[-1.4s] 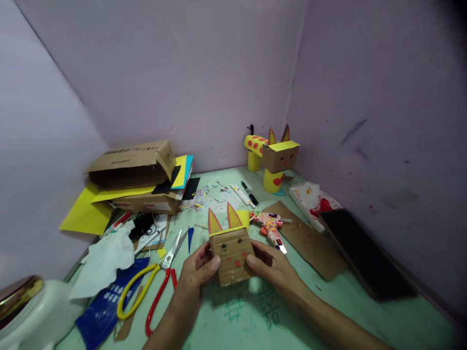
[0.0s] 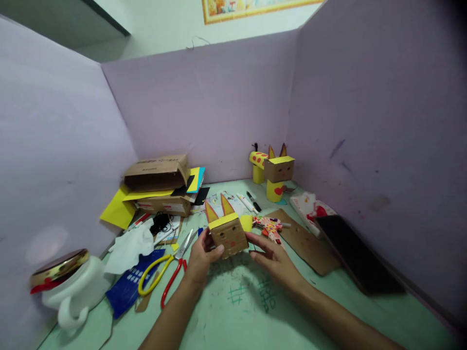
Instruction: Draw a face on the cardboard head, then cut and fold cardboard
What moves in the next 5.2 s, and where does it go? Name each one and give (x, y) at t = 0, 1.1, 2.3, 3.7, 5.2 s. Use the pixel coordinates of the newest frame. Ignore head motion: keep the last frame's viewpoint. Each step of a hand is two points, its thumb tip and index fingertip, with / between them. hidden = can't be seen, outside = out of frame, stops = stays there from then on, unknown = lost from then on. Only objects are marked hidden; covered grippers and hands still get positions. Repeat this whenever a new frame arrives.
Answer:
small cardboard animal head with pointed ears: (228, 236) (225, 238) (237, 235) (238, 240) (223, 191)
left hand: (225, 246)/(218, 227) (233, 255)/(230, 238) (228, 254)/(232, 254) (223, 254)/(231, 259) (217, 261)/(217, 264)
right hand: (248, 254)/(244, 234) (242, 253)/(237, 229) (241, 256)/(252, 230) (243, 261)/(256, 234) (229, 183)/(231, 182)

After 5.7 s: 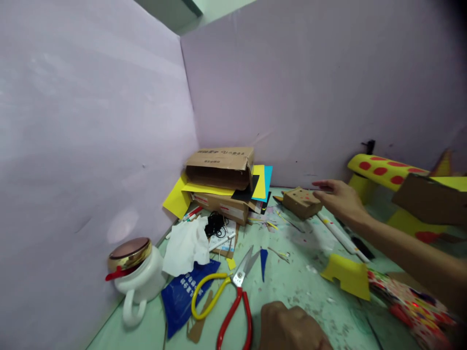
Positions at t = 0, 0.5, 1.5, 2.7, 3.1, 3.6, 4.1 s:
flat cardboard piece: (225, 238) (225, 238) (229, 230) (188, 207) (243, 233) (286, 293) (307, 320)
right hand: (314, 190)/(312, 185) (273, 227)/(264, 231) (242, 219)/(242, 212) (238, 228)/(238, 227) (264, 230)/(260, 226) (326, 305)/(318, 290) (352, 330)/(328, 320)

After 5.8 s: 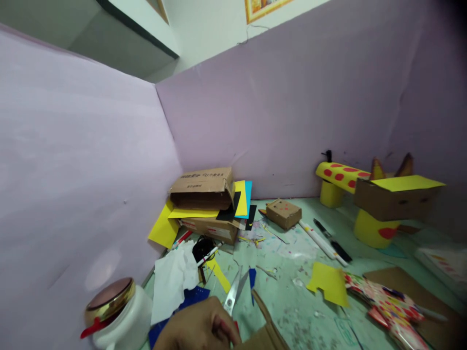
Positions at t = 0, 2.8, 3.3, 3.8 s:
printed brown cardboard box: (203, 189) (206, 187) (203, 186) (260, 237)
left hand: outside (215, 188)/(215, 190) (200, 175)/(202, 175) (245, 255)/(238, 235)

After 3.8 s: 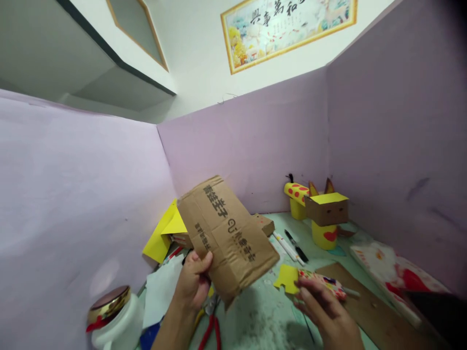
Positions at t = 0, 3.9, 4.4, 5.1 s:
printed brown cardboard box: (226, 238) (236, 323) (242, 325) (256, 330)
strip of packing tape: hidden (266, 273) (272, 295) (288, 340)
right hand: (299, 289)/(293, 283) (253, 320)/(260, 347) outside outside

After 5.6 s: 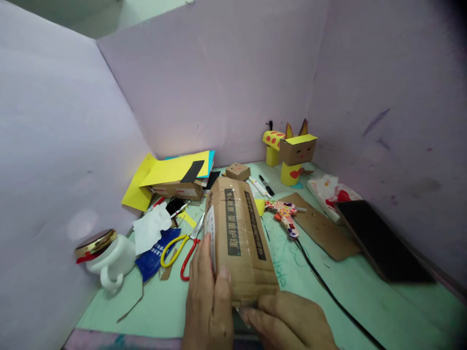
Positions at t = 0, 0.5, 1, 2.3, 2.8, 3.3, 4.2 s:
printed brown cardboard box: (237, 238) (233, 238) (233, 239) (231, 246) (228, 202) (244, 208) (252, 214)
strip of packing tape: (247, 297) (248, 299) (255, 274) (258, 216) (244, 176) (255, 200) (280, 221)
left hand: (218, 264)/(207, 233) (216, 265)/(207, 233) (214, 264)/(211, 234) (216, 277)/(206, 245) (211, 257)/(192, 228) (242, 250)/(229, 206) (226, 249)/(229, 210)
right hand: (255, 314)/(247, 323) (258, 308)/(256, 327) (264, 265)/(272, 279) (272, 189)/(284, 201) (247, 153)/(254, 162) (256, 182)/(262, 196) (342, 222)/(336, 242)

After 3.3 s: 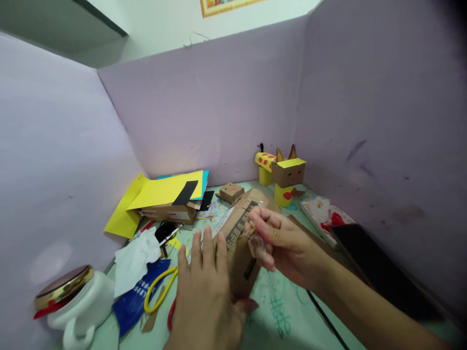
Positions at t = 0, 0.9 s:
printed brown cardboard box: (241, 238) (250, 245)
strip of packing tape: (254, 238) (282, 263)
left hand: (241, 290)/(225, 236) (222, 289)/(225, 241)
right hand: (254, 220)/(260, 232) (348, 272)/(344, 291)

